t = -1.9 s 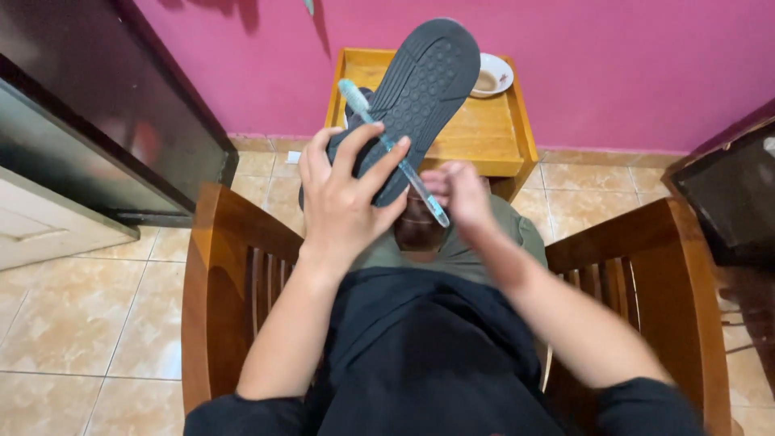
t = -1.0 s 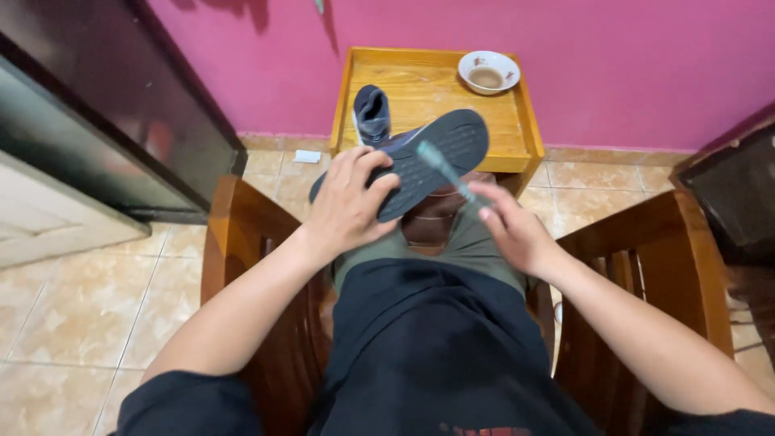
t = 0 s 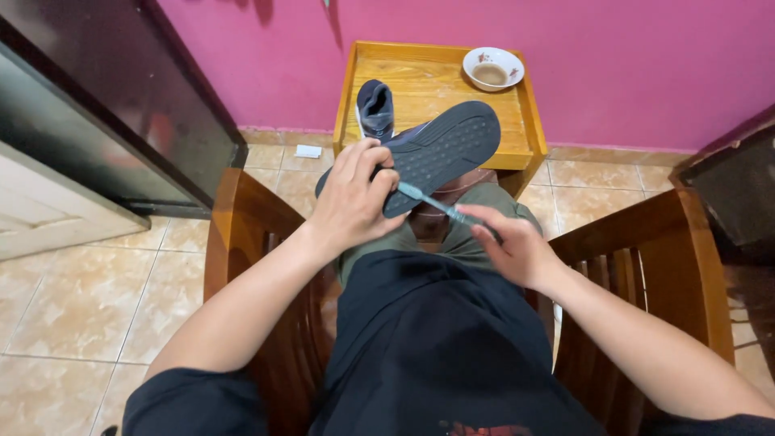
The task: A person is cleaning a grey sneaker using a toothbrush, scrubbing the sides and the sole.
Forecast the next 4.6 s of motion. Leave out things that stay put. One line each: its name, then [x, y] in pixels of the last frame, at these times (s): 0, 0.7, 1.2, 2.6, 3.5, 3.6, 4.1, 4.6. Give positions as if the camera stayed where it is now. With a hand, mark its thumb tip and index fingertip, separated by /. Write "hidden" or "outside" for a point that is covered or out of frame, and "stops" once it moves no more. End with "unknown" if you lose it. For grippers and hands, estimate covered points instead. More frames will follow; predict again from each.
grey sneaker with black sole: [418, 157] [417, 164] [418, 164] [422, 160] [424, 160] [431, 165] [443, 206] [446, 194]
teal toothbrush: [441, 206] [497, 153] [476, 170] [491, 162] [554, 126] [584, 120] [516, 197] [569, 183]
left hand: [405, 204]/[389, 185] [407, 207]/[390, 191] [405, 208]/[391, 188] [410, 208]/[390, 192] [415, 207]/[398, 194] [416, 211]/[398, 196] [413, 250]/[423, 223] [402, 232]/[378, 134]
right hand: [479, 224]/[461, 202] [509, 203]/[500, 174] [501, 216]/[490, 182] [507, 218]/[494, 179] [561, 173]/[553, 148] [583, 160]/[573, 159] [475, 235]/[515, 203] [490, 236]/[546, 195]

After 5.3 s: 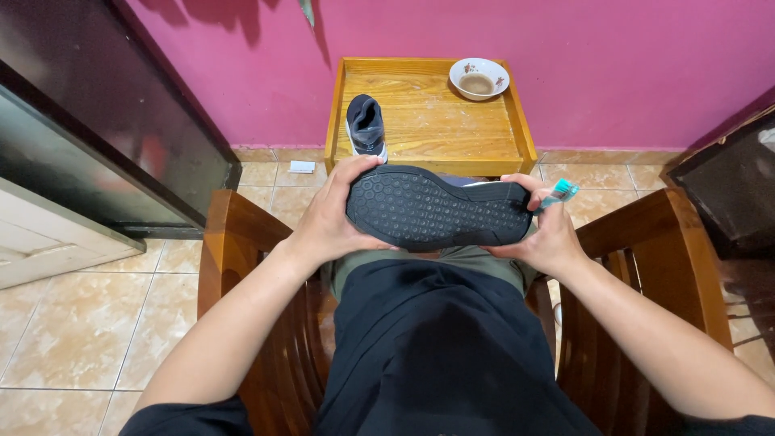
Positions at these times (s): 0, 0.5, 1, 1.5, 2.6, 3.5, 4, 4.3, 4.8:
grey sneaker with black sole: [436, 211] [436, 213] [429, 224] [405, 197] [427, 211] [409, 218] [404, 218] [405, 220] [411, 199]
teal toothbrush: [555, 197] [555, 198] [558, 187] [511, 159] [450, 197] [456, 197] stops
left hand: [397, 247]/[376, 161] [400, 248]/[376, 165] [414, 292]/[384, 179] [421, 265]/[366, 179] [449, 265]/[403, 190] [439, 261]/[420, 172] [433, 261]/[415, 170] [432, 266]/[416, 174] [437, 250]/[380, 166]
right hand: [480, 245]/[530, 204] [481, 245]/[529, 204] [479, 257]/[522, 204] [508, 197]/[499, 220] [462, 242]/[464, 242] [488, 230]/[509, 234] [483, 232]/[508, 239] [479, 237]/[504, 243] [469, 237]/[481, 247]

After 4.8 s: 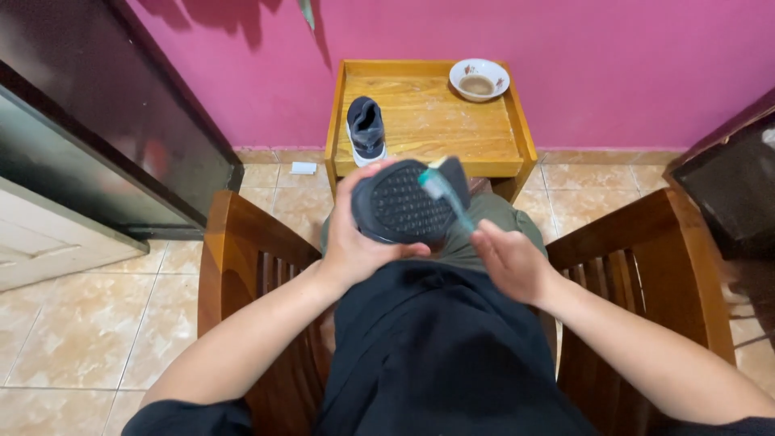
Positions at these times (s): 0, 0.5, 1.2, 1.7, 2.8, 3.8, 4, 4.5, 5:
grey sneaker with black sole: [409, 201] [408, 198] [404, 200] [428, 223] [429, 221] [452, 205] [451, 206] [457, 228] [455, 232]
teal toothbrush: [453, 203] [454, 202] [452, 211] [566, 155] [535, 162] [552, 152] [553, 149] stops
left hand: [435, 252]/[378, 168] [430, 260]/[359, 180] [429, 261]/[360, 183] [424, 294]/[363, 186] [349, 181]/[340, 165] [384, 202]/[385, 164] [395, 213]/[390, 153] [422, 292]/[406, 186] [417, 299]/[397, 205]
right hand: [468, 239]/[480, 249] [464, 239]/[466, 253] [462, 248]/[459, 246] [527, 185]/[518, 200] [506, 211]/[515, 214] [548, 169]/[523, 210] [551, 171]/[519, 196] [545, 172]/[513, 182] [542, 180]/[514, 186]

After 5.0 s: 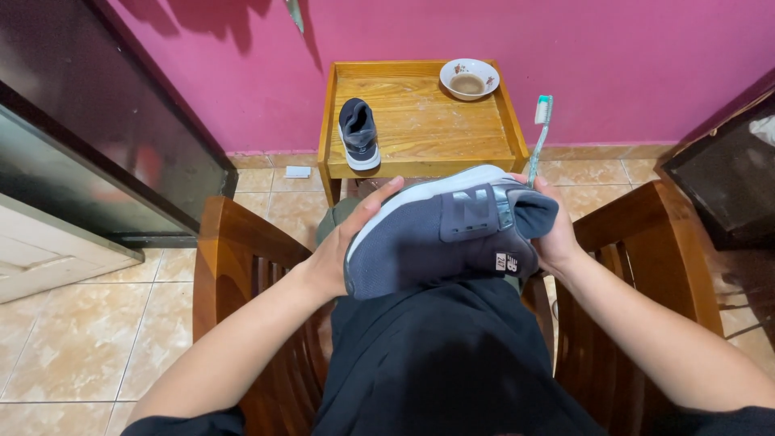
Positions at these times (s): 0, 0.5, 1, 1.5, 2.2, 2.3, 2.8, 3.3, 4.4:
grey sneaker with black sole: [446, 230] [425, 189] [427, 192] [421, 189] [425, 203] [425, 203] [403, 193] [402, 200] [419, 199]
teal toothbrush: [539, 140] [483, 155] [474, 162] [469, 175] [474, 173] [460, 200] [490, 161] [463, 184] [472, 166]
left hand: [409, 298]/[386, 204] [379, 231]/[389, 219] [382, 235]/[405, 234] [378, 230]/[400, 220] [377, 236]/[404, 230] [379, 236]/[405, 229] [388, 225]/[362, 175] [391, 237]/[363, 168] [381, 236]/[396, 218]
right hand: [531, 176]/[504, 183] [518, 193]/[509, 171] [503, 200]/[488, 181] [501, 206]/[486, 188] [503, 203]/[491, 187] [488, 214]/[473, 199] [520, 187]/[516, 189] [498, 208]/[488, 202] [497, 203]/[492, 193]

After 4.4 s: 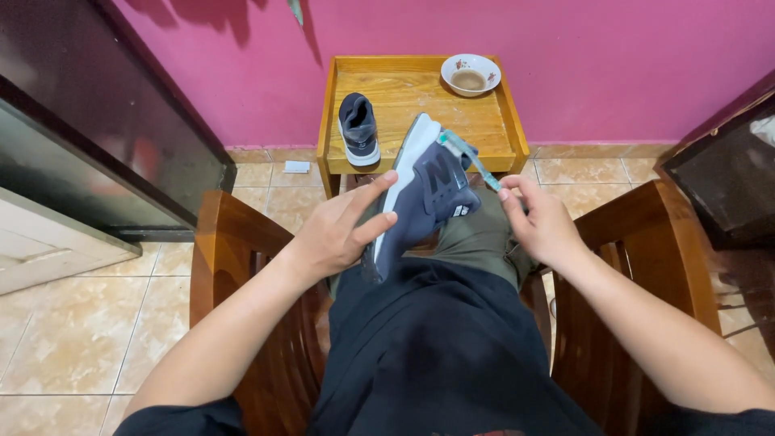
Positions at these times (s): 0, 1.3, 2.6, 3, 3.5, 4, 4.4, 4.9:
grey sneaker with black sole: [421, 194] [427, 191] [433, 202] [432, 203] [436, 204] [433, 201] [432, 199] [439, 203]
teal toothbrush: [475, 161] [473, 175] [472, 167] [467, 176] [463, 192] [471, 177] [488, 151] [497, 145]
left hand: [383, 230]/[398, 212] [382, 243]/[410, 243] [393, 249]/[422, 247] [395, 247]/[422, 247] [402, 249]/[420, 255] [398, 249]/[421, 251] [392, 248]/[418, 247] [399, 248]/[424, 247]
right hand: [499, 199]/[494, 188] [515, 184]/[508, 178] [509, 189]/[501, 177] [506, 194]/[497, 183] [495, 202]/[488, 191] [509, 188]/[500, 177] [519, 174]/[510, 163] [524, 170]/[518, 162]

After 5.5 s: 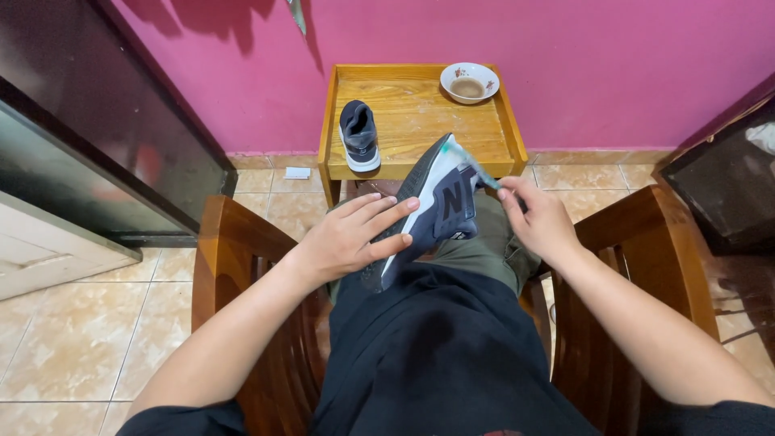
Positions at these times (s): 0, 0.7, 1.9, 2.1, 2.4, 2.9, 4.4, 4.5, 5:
teal toothbrush: [475, 166] [450, 198] [459, 186] [449, 199] [453, 191] [468, 169] [461, 184] [468, 175] [471, 174]
left hand: [399, 244]/[420, 236] [389, 234]/[417, 217] [397, 236]/[402, 203] [396, 233]/[400, 202] [397, 233]/[400, 199] [394, 240]/[417, 222] [399, 241]/[420, 224] [398, 241]/[420, 223] [404, 245]/[425, 235]
right hand: [502, 197]/[495, 188] [478, 220]/[469, 208] [482, 213]/[477, 202] [476, 221]/[469, 210] [481, 218]/[475, 207] [495, 202]/[489, 191] stops

